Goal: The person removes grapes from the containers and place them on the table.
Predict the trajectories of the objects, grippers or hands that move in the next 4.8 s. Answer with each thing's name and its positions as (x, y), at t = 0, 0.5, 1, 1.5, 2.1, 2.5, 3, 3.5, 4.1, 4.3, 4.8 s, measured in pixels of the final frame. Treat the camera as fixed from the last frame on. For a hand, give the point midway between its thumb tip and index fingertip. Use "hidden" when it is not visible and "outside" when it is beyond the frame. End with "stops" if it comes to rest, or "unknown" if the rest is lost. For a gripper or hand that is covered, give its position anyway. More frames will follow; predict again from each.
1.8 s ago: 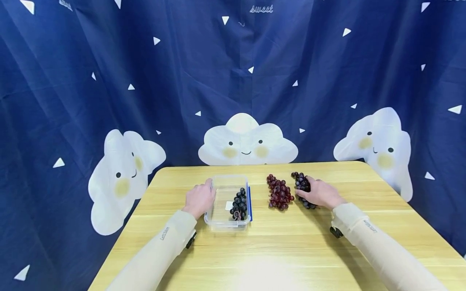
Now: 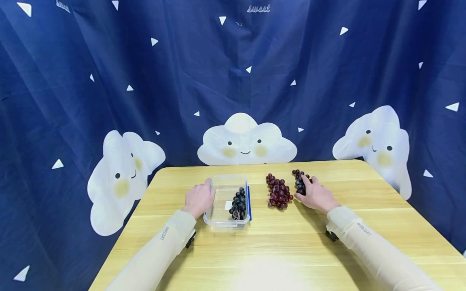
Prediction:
right hand: (299, 185) (299, 182) (299, 178) (289, 171) (273, 172) (263, 181) (255, 186) (242, 188) (232, 192) (230, 194) (226, 198)

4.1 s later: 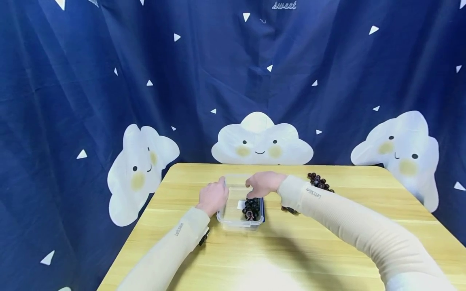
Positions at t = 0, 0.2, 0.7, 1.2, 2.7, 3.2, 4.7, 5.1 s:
green-black grape bunch: (252, 208) (252, 208) (252, 208) (252, 208) (251, 209) (251, 209) (256, 189) (266, 181)
right hand: (246, 192) (244, 194) (240, 197) (236, 202) (243, 206) (245, 205) (254, 182) (265, 173)

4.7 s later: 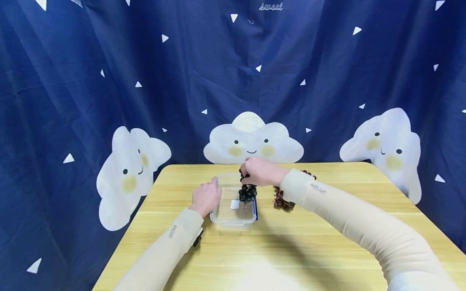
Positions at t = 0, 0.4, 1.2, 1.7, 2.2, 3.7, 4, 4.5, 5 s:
green-black grape bunch: (248, 188) (257, 179) (290, 171) (305, 172) (320, 174) (358, 183) (357, 188) (348, 190) (344, 191)
right hand: (245, 181) (256, 172) (290, 163) (304, 164) (321, 165) (358, 176) (357, 179) (346, 183) (338, 181)

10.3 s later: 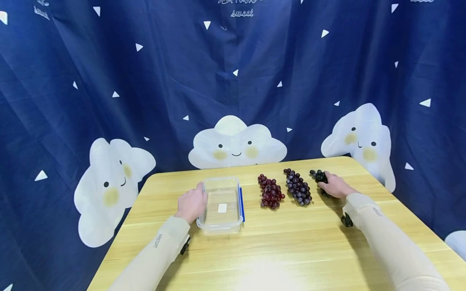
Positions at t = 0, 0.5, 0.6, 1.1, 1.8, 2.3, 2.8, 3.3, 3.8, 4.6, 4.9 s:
right hand: (323, 177) (319, 178) (318, 178) (318, 178) (318, 178) (317, 178) (318, 178) (317, 179) (318, 176) (296, 170) (280, 172)

